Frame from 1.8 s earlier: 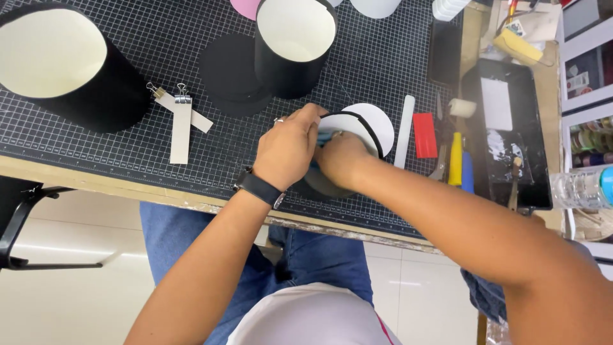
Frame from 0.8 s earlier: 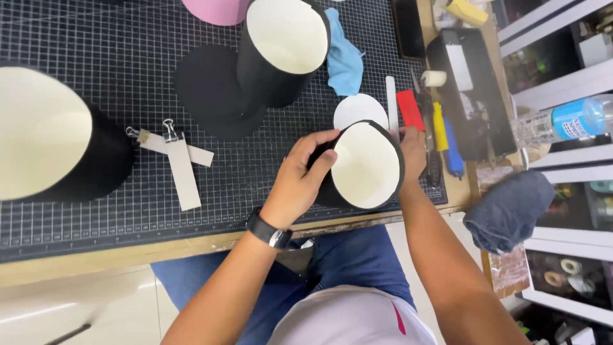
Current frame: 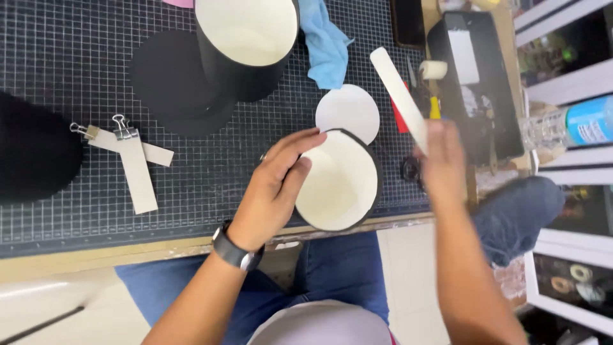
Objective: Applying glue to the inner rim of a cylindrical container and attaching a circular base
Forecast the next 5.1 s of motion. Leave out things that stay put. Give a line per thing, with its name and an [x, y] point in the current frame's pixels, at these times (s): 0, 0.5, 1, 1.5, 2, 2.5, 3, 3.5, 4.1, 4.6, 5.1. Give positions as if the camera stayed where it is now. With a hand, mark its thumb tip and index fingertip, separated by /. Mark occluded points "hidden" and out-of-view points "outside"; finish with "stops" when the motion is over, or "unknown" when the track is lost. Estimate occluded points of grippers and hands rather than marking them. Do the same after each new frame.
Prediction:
white bone folder: [400, 99] [404, 183] [375, 168] [367, 173] [356, 163] [353, 170] [363, 173] [344, 178] [367, 196] [369, 186] [366, 201]
left hand: [303, 162]/[326, 135] [322, 155]/[331, 126] [313, 153]/[338, 126] [314, 152]/[339, 127] [317, 150]/[342, 128] [318, 151]/[342, 129] [316, 150]/[342, 128] [317, 151]/[342, 128] [318, 150]/[343, 131] [321, 149]/[342, 131] [317, 153]/[342, 130]
right hand: [439, 124]/[423, 129] [428, 194]/[412, 178] [372, 174]/[365, 168] [366, 180]/[360, 175] [349, 165]/[342, 159] [352, 175]/[342, 168] [368, 176]/[351, 172] [343, 180]/[330, 173] [367, 202]/[357, 196] [376, 191]/[362, 187] [393, 196]/[382, 205]

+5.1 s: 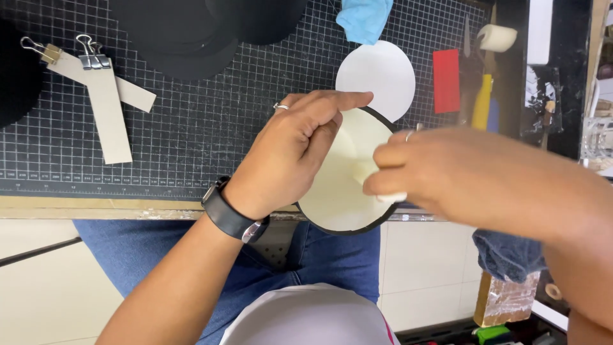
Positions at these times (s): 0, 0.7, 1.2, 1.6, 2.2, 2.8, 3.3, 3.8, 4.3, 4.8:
white bone folder: [381, 195] [372, 228] [381, 224] [384, 210] [379, 181] [347, 176] [387, 152] [363, 169] [362, 207] [364, 157]
left hand: [328, 125]/[367, 99] [331, 124]/[370, 100] [333, 121]/[371, 99] [331, 121]/[369, 99] [344, 121]/[386, 102] [331, 123]/[351, 111] [331, 126]/[350, 112] [339, 118]/[354, 111] [372, 110]/[383, 109] [380, 96]/[385, 92]
right hand: [415, 192]/[399, 201] [387, 217]/[375, 225] [407, 216]/[376, 221] [420, 206]/[376, 211] [386, 192]/[356, 179] [339, 180]/[321, 160] [390, 161]/[370, 149] [374, 171]/[346, 157] [389, 178]/[341, 189] [375, 156]/[350, 151]

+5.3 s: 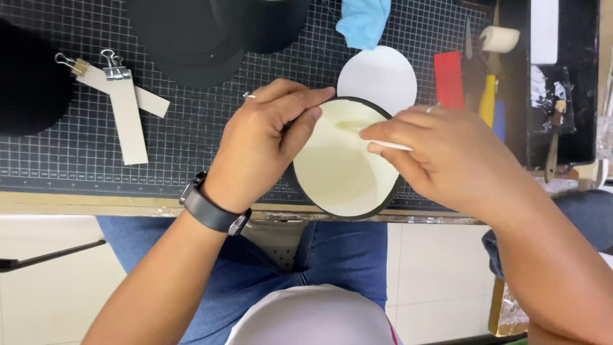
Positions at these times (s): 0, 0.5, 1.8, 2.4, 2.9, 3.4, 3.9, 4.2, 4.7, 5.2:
white bone folder: [374, 142] [375, 145] [351, 161] [360, 129] [363, 126] [355, 211] [352, 161] [357, 171] [344, 147] [326, 163]
left hand: [312, 112]/[330, 91] [314, 114]/[331, 93] [322, 104]/[342, 86] [331, 101]/[348, 85] [332, 101]/[347, 86] [352, 82]/[367, 82] [351, 83]/[371, 81] [356, 85]/[373, 83] [347, 81]/[356, 71] [331, 89]/[344, 81]
right hand: [382, 149]/[365, 140] [383, 152]/[362, 139] [369, 159]/[336, 148] [359, 135]/[351, 122] [351, 127]/[346, 121] [366, 182]/[326, 191] [403, 148]/[343, 153] [378, 149]/[340, 156] [345, 145]/[332, 138] [341, 151]/[312, 152]

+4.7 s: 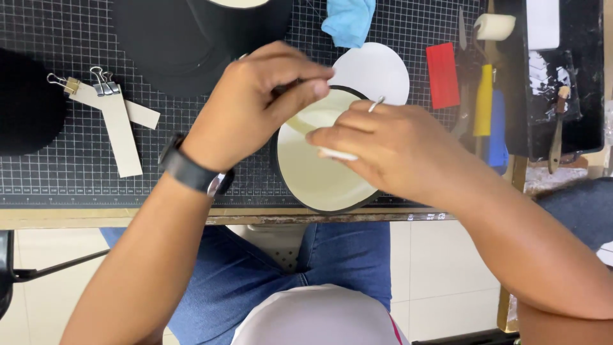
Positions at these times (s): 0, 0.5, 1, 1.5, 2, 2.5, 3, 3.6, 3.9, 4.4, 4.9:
white bone folder: [328, 151] [311, 168] [305, 182] [317, 166] [321, 150] [306, 190] [307, 193] [314, 174] [318, 145] [367, 149] [371, 152]
left hand: [324, 85]/[334, 74] [310, 93]/[323, 85] [321, 91]/[335, 85] [333, 90]/[347, 88] [338, 90]/[345, 74] [312, 103]/[326, 88] [320, 100]/[338, 89] [328, 100]/[343, 95] stops
right hand: [328, 149]/[314, 143] [326, 155]/[297, 158] [319, 166]/[294, 171] [346, 156]/[304, 156] [321, 147]/[308, 142] [322, 167]/[299, 181] [333, 165]/[297, 180] [334, 153]/[311, 164] [348, 138]/[332, 144] [375, 156]/[359, 146] [377, 159]/[360, 149]

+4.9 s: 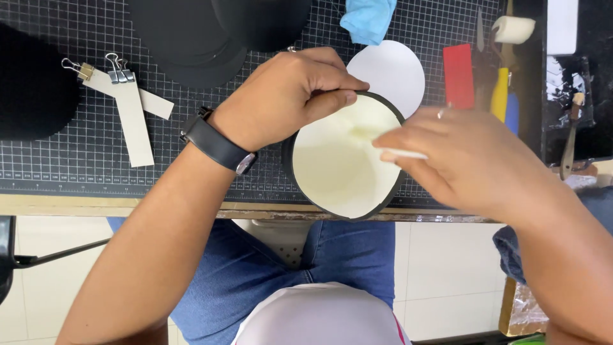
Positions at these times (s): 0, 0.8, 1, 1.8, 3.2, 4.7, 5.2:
white bone folder: [391, 150] [370, 182] [374, 141] [342, 167] [331, 185] [331, 174] [332, 190]
left hand: [353, 96]/[367, 90] [355, 96]/[366, 88] [349, 105]/[359, 86] [355, 97]/[366, 94] [333, 108]/[349, 91] [347, 103]/[355, 100] [351, 103]/[362, 98]
right hand: [396, 158]/[379, 148] [377, 188]/[356, 181] [376, 147]/[359, 129] [366, 144]/[323, 155] [364, 169]/[334, 181] [348, 154]/[339, 166] [353, 169]/[340, 180]

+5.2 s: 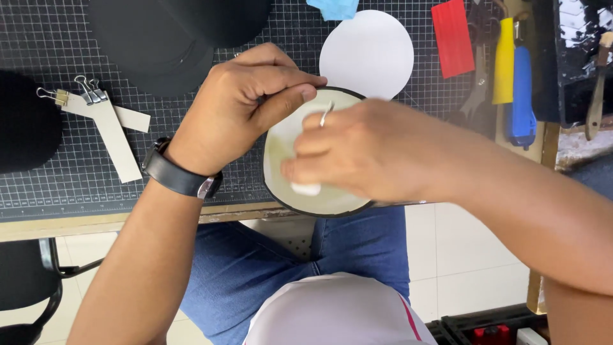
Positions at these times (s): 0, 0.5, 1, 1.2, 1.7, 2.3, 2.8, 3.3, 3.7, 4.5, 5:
black cylindrical container with cream lining: [321, 152] [321, 152] [325, 150] [324, 155] [322, 156] [322, 156] [325, 158] [324, 160] [324, 159] [324, 161] [333, 168]
white bone folder: [303, 186] [301, 204] [323, 191] [323, 169] [323, 202] [329, 204] [356, 139] [347, 126] [376, 161] [353, 203] [514, 58]
left hand: [308, 91]/[321, 83] [322, 88]/[337, 80] [287, 108]/[298, 86] [290, 106]/[304, 85] [311, 94]/[329, 83] [317, 93]/[336, 81] [300, 102]/[312, 84] [299, 103]/[310, 87] [300, 103]/[309, 87] [302, 105]/[312, 86] [314, 218]/[307, 211]
right hand: [324, 161]/[309, 174] [311, 180]/[302, 190] [342, 158]/[312, 174] [343, 145]/[309, 155] [342, 163]/[305, 185] [353, 174]/[312, 190] [356, 140]/[344, 132] [347, 131]/[342, 124] [384, 167]/[374, 159] [362, 210]/[347, 199] [528, 90]/[547, 65]

